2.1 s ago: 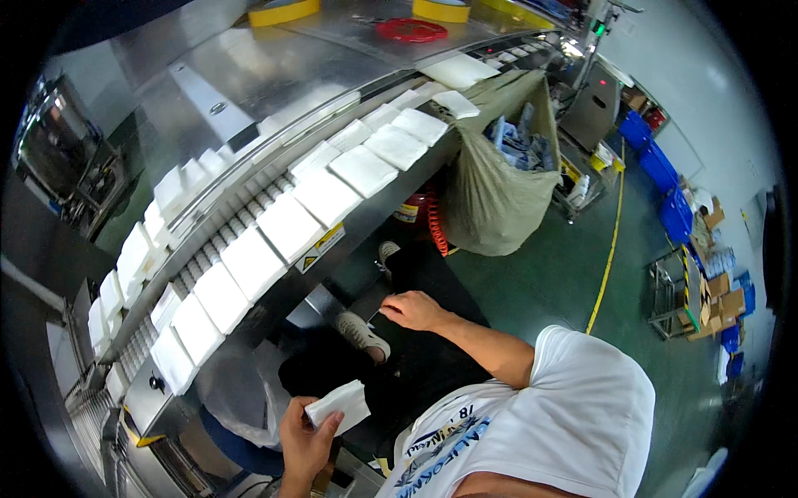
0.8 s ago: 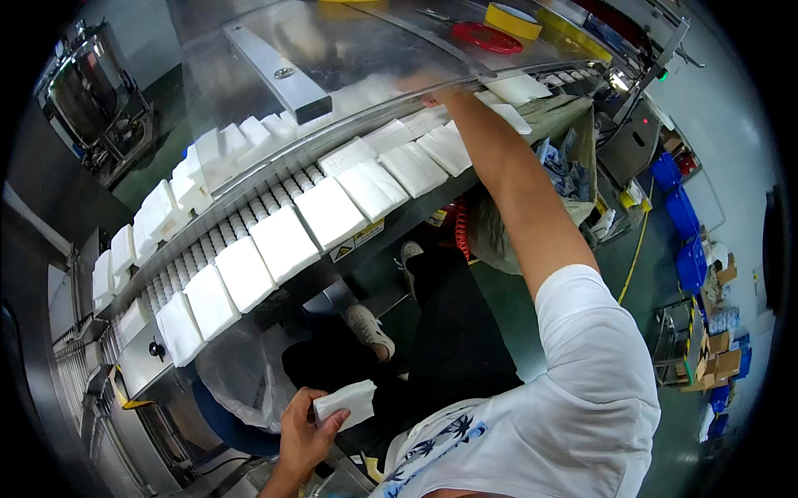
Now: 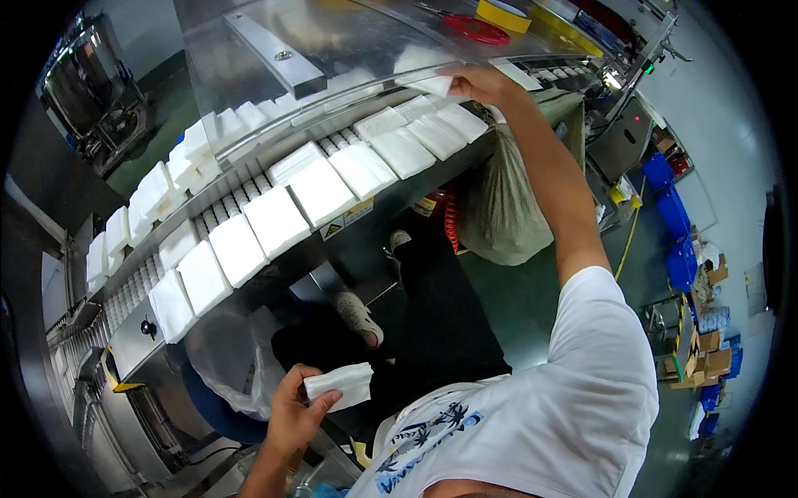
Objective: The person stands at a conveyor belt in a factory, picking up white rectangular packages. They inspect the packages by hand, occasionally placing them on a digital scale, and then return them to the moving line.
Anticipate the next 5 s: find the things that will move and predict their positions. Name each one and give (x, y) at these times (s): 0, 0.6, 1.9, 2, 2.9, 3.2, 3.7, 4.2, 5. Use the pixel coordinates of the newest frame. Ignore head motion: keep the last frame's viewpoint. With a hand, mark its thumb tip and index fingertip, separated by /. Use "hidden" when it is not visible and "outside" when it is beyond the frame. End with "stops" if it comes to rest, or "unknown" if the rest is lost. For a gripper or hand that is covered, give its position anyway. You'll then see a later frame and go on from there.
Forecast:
white folded wipe stack: (340, 386) (295, 385) hidden hidden (129, 436) stops
white folded wipe stack: (431, 86) (396, 287) (382, 304) (359, 311) outside outside (261, 468) (317, 366) (331, 390)
left hand: (342, 396)/(324, 383) (287, 400)/(271, 369) (110, 409)/(95, 402) (159, 401)/(124, 374) outside outside (255, 483)/(226, 468) (309, 386)/(279, 363) (334, 405)/(301, 378)
right hand: (437, 73)/(430, 72) (420, 283)/(398, 265) (397, 311)/(377, 292) (380, 316)/(359, 295) outside outside (257, 458)/(252, 447) (321, 357)/(324, 352) (346, 395)/(339, 382)

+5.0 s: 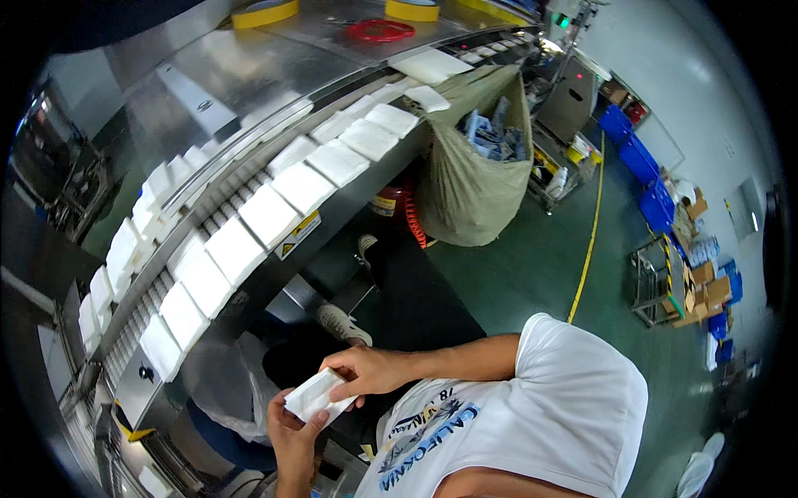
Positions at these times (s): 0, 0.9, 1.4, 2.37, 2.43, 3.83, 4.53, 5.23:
left hand: (324, 410)/(291, 392) (324, 410)/(292, 397) (318, 411)/(290, 394) (316, 408)/(286, 395) (314, 406)/(286, 394) (313, 404)/(299, 396) (307, 402)/(299, 397) (320, 400)/(309, 391)

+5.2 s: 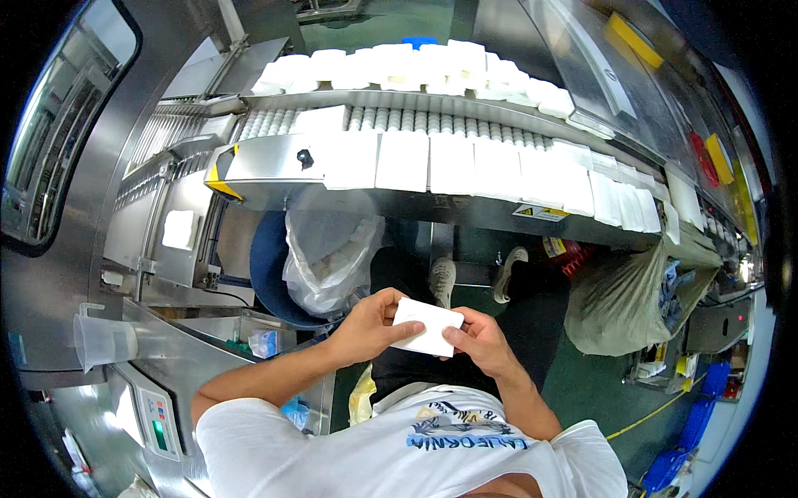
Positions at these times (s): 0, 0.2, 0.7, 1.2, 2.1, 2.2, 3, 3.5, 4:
left hand: (421, 328)/(416, 312) (418, 324)/(413, 309) (412, 320)/(403, 305) (407, 318)/(399, 302) (405, 311)/(393, 295) (401, 305)/(391, 295) (398, 301)/(392, 296) (404, 310)/(397, 297) (404, 319)/(396, 297)

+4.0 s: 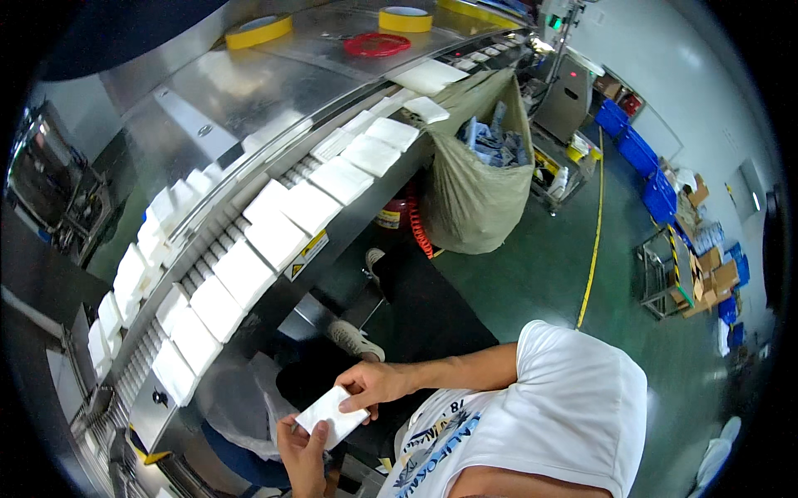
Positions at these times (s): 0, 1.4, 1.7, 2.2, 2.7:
left hand: (323, 423)/(304, 415) (343, 429)/(316, 416) stops
right hand: (341, 408)/(339, 407) (368, 364)/(380, 372) stops

